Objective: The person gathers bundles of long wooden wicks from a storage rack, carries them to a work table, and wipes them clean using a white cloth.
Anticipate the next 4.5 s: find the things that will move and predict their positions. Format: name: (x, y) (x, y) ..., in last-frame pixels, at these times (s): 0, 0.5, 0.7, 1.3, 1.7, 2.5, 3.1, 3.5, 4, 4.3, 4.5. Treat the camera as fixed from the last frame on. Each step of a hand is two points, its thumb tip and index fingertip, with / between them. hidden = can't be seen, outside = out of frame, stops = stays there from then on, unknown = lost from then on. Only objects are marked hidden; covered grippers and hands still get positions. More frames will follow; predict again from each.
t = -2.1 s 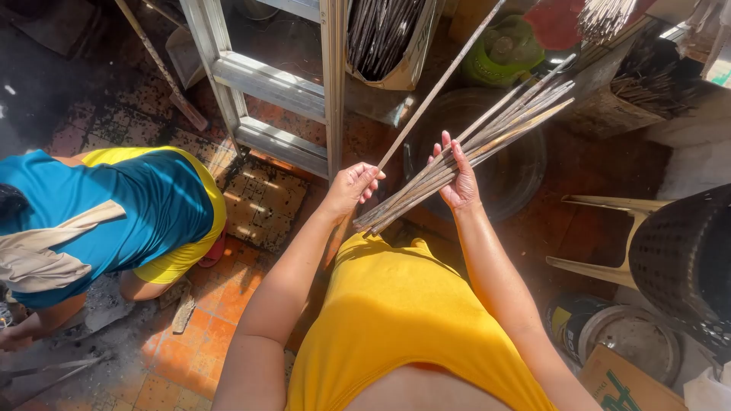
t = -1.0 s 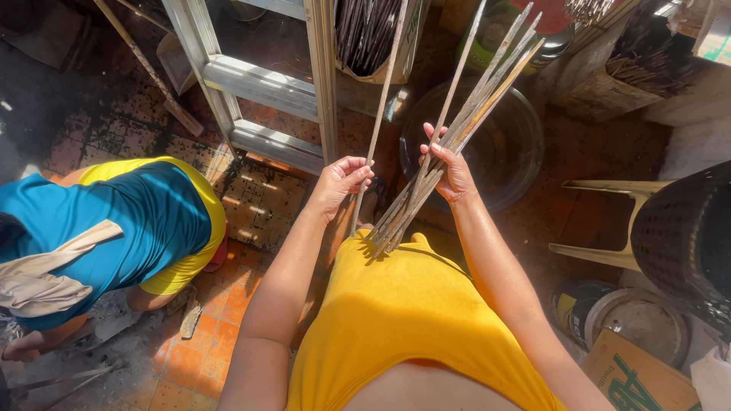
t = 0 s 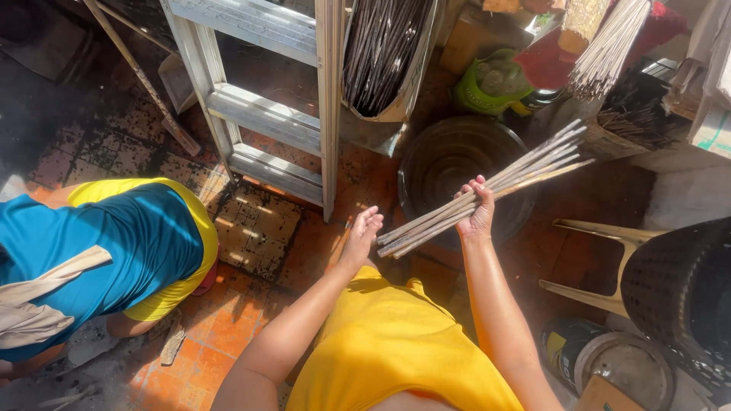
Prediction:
bundle of long wooden sticks: (482, 194) (463, 149) (442, 139) (446, 152) (447, 161) (449, 200) (439, 195) (448, 199) (448, 201) (451, 202) (455, 202)
few long wooden sticks: hidden hidden hidden hidden (359, 62) (383, 165) (408, 187) (374, 197) (383, 196) (361, 186) (367, 192)
left hand: (377, 221)/(375, 208) (374, 119)/(376, 116) (390, 99)/(390, 97) (387, 74)/(384, 61) (353, 80)/(358, 87) (340, 252)/(345, 246) (374, 268)/(376, 259) (360, 260)/(360, 251) (366, 255)/(362, 253) (342, 257)/(346, 257) (351, 266)/(347, 270)
right hand: (478, 185)/(481, 177) (446, 150)/(450, 148) (424, 143)/(428, 141) (431, 155)/(434, 153) (431, 165)/(430, 158) (422, 212)/(426, 203) (408, 210)/(406, 200) (418, 206)/(416, 198) (414, 213)/(418, 203) (418, 210)/(423, 202) (420, 210)/(427, 204)

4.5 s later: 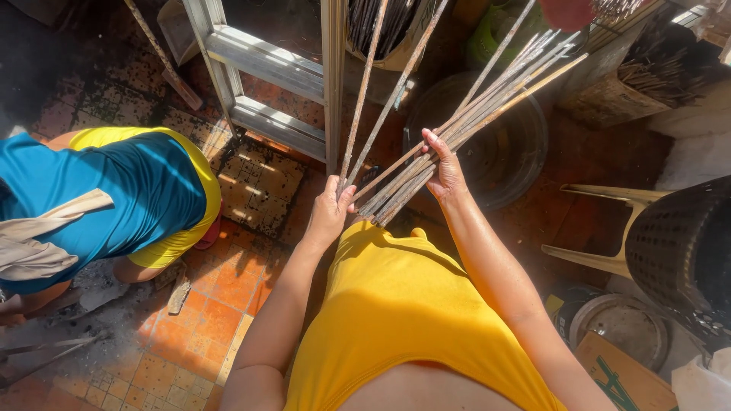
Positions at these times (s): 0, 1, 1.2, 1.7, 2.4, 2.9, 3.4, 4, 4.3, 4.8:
bundle of long wooden sticks: (463, 128) (454, 133) (450, 132) (448, 135) (456, 126) (460, 132) (451, 140) (443, 109) (429, 94) (420, 64)
few long wooden sticks: (371, 108) (373, 108) (373, 111) (379, 116) (392, 102) (376, 84) (364, 42) hidden hidden hidden
left hand: (353, 187)/(349, 192) (358, 171)/(358, 168) (357, 172)/(360, 167) (365, 178)/(365, 167) (363, 172)/(367, 159) (349, 162)/(360, 152) (349, 103)/(357, 85) (403, 28)/(413, 19) (410, 52)/(413, 47) outside/(389, 7)
right hand: (426, 135)/(434, 132) (421, 144)/(429, 141) (415, 151)/(422, 144) (412, 158)/(418, 148) (418, 147)/(425, 140) (427, 145)/(433, 137) (430, 141)/(434, 139) (428, 109)/(431, 111) (410, 99)/(416, 101) (399, 79)/(405, 81)

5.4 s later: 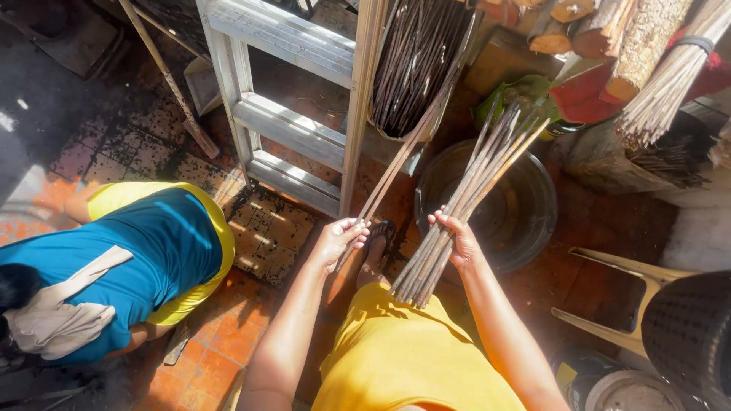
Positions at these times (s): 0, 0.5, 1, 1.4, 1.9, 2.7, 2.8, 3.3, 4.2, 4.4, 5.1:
bundle of long wooden sticks: (466, 203) (471, 230) (484, 229) (478, 211) (466, 183) (460, 187) (463, 184) (465, 190) (473, 195) (471, 195) (470, 202)
pair of long wooden sticks: (400, 160) (429, 214) (425, 177) (408, 89) hidden hidden hidden hidden hidden hidden hidden
few long wooden sticks: hidden hidden hidden hidden hidden hidden (443, 74) (437, 68) (431, 210) (430, 212) (425, 183)
left hand: (363, 225)/(366, 224) (382, 288)/(383, 286) (389, 249)/(383, 240) (393, 129)/(390, 127) (427, 121)/(427, 122) (437, 77)/(425, 92) (437, 79)/(435, 99) (414, 103)/(419, 108) (382, 266)/(389, 270) (383, 267)/(390, 266) (377, 259)/(371, 266)
right hand: (437, 217)/(441, 206) (438, 246)/(445, 230) (452, 240)/(459, 226) (450, 218)/(456, 209) (447, 186)/(453, 184) (439, 193)/(444, 191) (439, 193)/(445, 190) (444, 197)/(448, 192) (433, 210)/(439, 207) (438, 213)/(442, 208) (445, 209)/(449, 201)

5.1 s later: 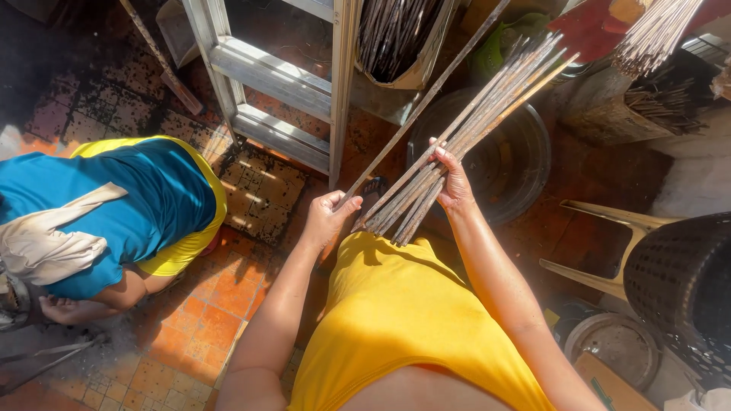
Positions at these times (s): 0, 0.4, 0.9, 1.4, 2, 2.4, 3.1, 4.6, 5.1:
bundle of long wooden sticks: (459, 143) (470, 140) (487, 136) (400, 173) (479, 156) (473, 142) (319, 207) outside outside
few long wooden sticks: (411, 120) (392, 102) (352, 101) (374, 95) hidden hidden hidden hidden hidden
left hand: (362, 202)/(357, 209) (358, 206)/(361, 206) (336, 199)/(342, 202) (328, 198)/(334, 202) (403, 64)/(383, 57) (437, 153)/(438, 167) (317, 293)/(304, 284) outside outside
right hand: (434, 151)/(438, 144) (438, 149)/(445, 145) (445, 151)/(457, 147) (428, 191)/(425, 166) (453, 176)/(462, 168) (449, 144)/(452, 137) (304, 250)/(304, 227) outside outside

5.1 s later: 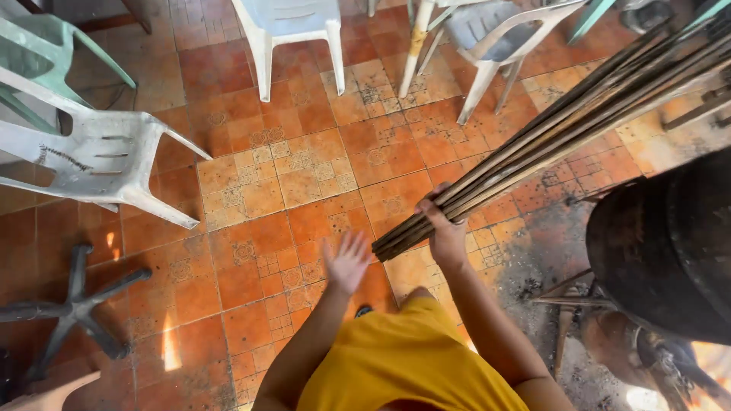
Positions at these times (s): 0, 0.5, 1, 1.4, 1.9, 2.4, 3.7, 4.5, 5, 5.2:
bundle of long wooden sticks: (537, 143) outside outside outside outside outside (422, 354) outside outside outside
left hand: (325, 239)/(350, 231) (370, 66)/(383, 70) outside outside outside outside (420, 229)/(427, 230) outside outside outside
right hand: (418, 201)/(434, 195) (382, 15)/(385, 17) outside outside outside outside (452, 250)/(450, 260) outside outside outside

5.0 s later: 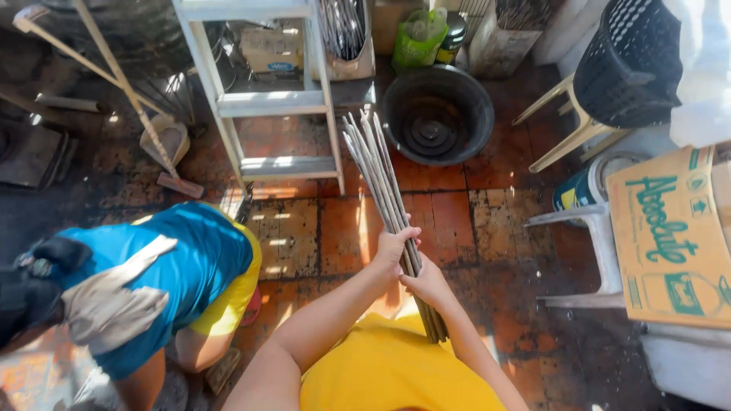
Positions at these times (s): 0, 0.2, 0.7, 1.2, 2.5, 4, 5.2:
bundle of long wooden sticks: (394, 223) (425, 150) (413, 61) (408, 66) (403, 47) (467, 19) (473, 10)
left hand: (419, 232)/(409, 218) (442, 159)/(427, 161) (360, 44)/(362, 43) (360, 38)/(360, 36) outside/(345, 1) (421, 37)/(419, 46) (439, 57)/(430, 61)
right hand: (399, 279)/(403, 268) (427, 191)/(431, 188) (415, 81)/(410, 84) (404, 78)/(401, 85) (397, 55)/(395, 60) (444, 43)/(445, 46) (448, 28)/(450, 33)

